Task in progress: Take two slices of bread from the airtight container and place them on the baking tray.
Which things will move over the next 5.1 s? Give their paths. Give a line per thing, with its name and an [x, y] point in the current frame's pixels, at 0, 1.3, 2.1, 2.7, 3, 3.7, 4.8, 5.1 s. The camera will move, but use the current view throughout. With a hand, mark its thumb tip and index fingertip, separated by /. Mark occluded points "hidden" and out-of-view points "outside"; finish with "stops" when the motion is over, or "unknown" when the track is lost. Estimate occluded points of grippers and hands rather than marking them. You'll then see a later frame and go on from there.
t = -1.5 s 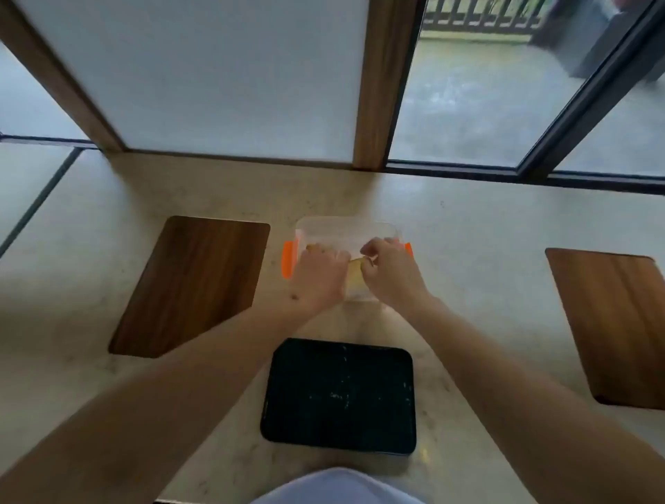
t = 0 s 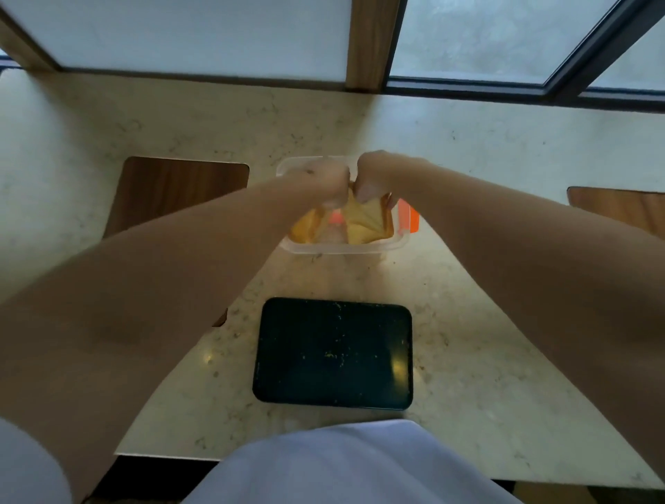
slice of bread: [365, 211] [332, 352] [290, 323] stops
slice of bread: [309, 219] [234, 371] [217, 371] [241, 370] [256, 370] [254, 387] [295, 377] [291, 377]
left hand: [326, 198]/[330, 203] [236, 393]/[230, 367] [217, 388]/[210, 364] [240, 388]/[233, 363] [253, 388]/[248, 365] [249, 402]/[241, 375] [265, 378]/[269, 378] [262, 374]/[264, 380]
right hand: [364, 200]/[369, 196] [335, 362]/[341, 360] [278, 346]/[283, 343] [289, 350]/[297, 347] [302, 362]/[296, 361] [288, 353]/[284, 370] [318, 389]/[326, 382] [321, 384]/[320, 375]

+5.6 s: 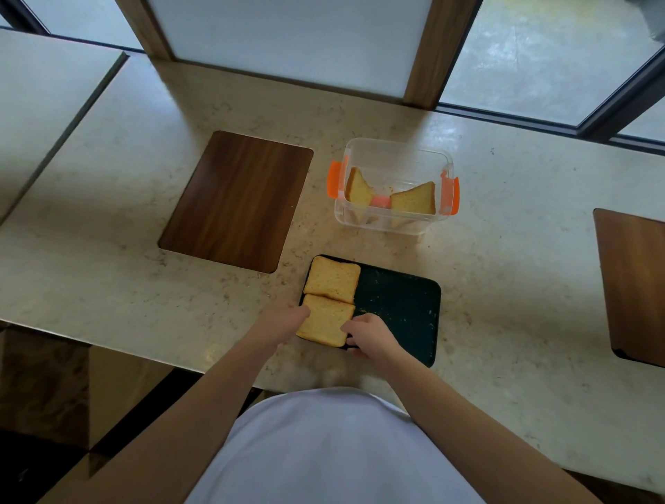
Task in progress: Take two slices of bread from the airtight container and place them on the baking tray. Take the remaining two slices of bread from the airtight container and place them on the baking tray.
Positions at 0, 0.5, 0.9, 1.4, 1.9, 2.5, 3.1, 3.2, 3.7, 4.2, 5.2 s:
slice of bread: [412, 203] [412, 203] [412, 203] [412, 203] [412, 203] [407, 216] [422, 182] [432, 169] [416, 315] [412, 300] [412, 295]
slice of bread: [359, 190] [359, 190] [359, 190] [359, 190] [359, 190] [355, 178] [346, 240] [344, 252] [335, 318] [353, 315] [372, 329]
left hand: [306, 310]/[296, 318] [306, 332]/[307, 326] [323, 344]/[340, 309] [319, 353]/[335, 314] [369, 229]/[365, 226] [378, 194]/[377, 195] [390, 159]/[397, 165] [403, 138]/[406, 139] [323, 320]/[323, 311] [341, 315]/[339, 304] [355, 318]/[355, 317]
right hand: [344, 329]/[345, 330] [344, 330]/[349, 322] [343, 349]/[332, 316] [344, 351]/[333, 315] [387, 235]/[382, 236] [410, 195]/[407, 199] [425, 164]/[423, 169] [443, 152]/[436, 153] [421, 323]/[423, 316] [407, 311]/[409, 309] [406, 324]/[399, 330]

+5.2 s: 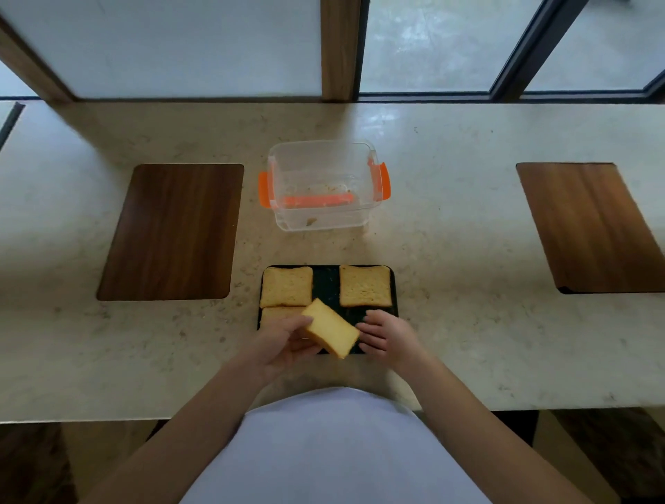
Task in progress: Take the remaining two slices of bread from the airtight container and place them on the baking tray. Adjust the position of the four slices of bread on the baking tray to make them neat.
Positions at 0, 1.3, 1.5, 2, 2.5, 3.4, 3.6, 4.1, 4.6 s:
slice of bread: [331, 327] [371, 328] [370, 327] [356, 322] stops
left hand: [313, 321]/[314, 320] [337, 333]/[343, 335] [341, 331]/[342, 327] [284, 295]/[280, 285] [244, 291]/[253, 281] [256, 281]/[264, 281] [260, 282]/[267, 276] [254, 296]/[260, 301] [256, 313]/[261, 318]
right hand: [365, 314]/[361, 321] [393, 339]/[392, 331] [389, 346]/[392, 354] [359, 313]/[359, 306] [324, 294]/[318, 286] [322, 291]/[310, 290] [326, 288]/[314, 291] [320, 298]/[320, 296] [313, 328]/[309, 328]

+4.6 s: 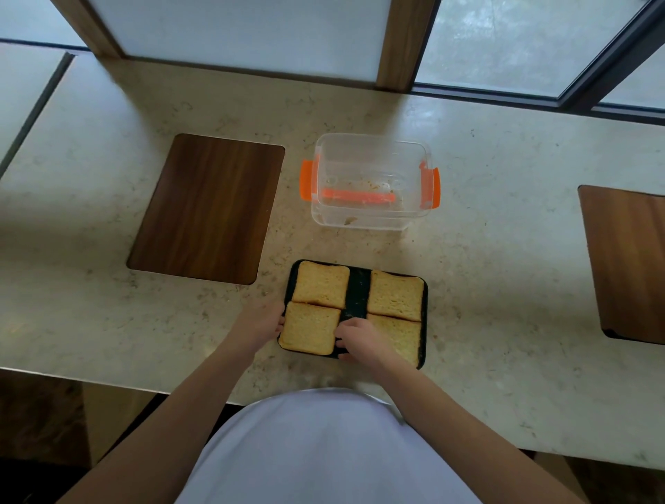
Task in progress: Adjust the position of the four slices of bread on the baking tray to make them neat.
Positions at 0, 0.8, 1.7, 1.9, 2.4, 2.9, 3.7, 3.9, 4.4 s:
left hand: [282, 308]/[286, 315] [297, 295]/[300, 301] [354, 280]/[355, 270] [374, 286]/[369, 274] [374, 287]/[370, 279] [371, 305]/[364, 296] [374, 332]/[371, 331] [373, 330]/[370, 332] [370, 324]/[366, 325]
right hand: [338, 333]/[333, 332] [347, 305]/[353, 306] [401, 301]/[409, 288] [414, 307]/[424, 295] [406, 304]/[415, 295] [415, 325]/[425, 312] [410, 334]/[419, 323] [409, 333]/[418, 324] [406, 329]/[416, 318]

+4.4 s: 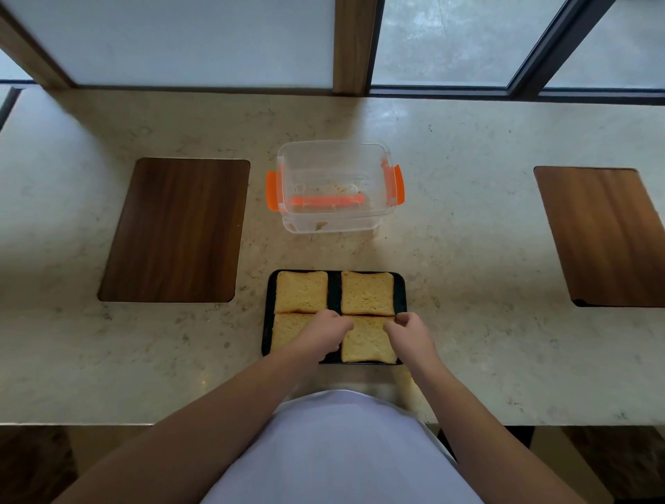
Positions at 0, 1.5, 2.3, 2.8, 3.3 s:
left hand: [351, 325]/[348, 326] [283, 305]/[281, 310] [290, 308]/[287, 310] [291, 305]/[290, 309] [315, 314]/[308, 288]
right hand: [387, 325]/[396, 312] [317, 309]/[321, 307] [316, 313]/[321, 314] [318, 312]/[321, 312] [327, 317]/[339, 301]

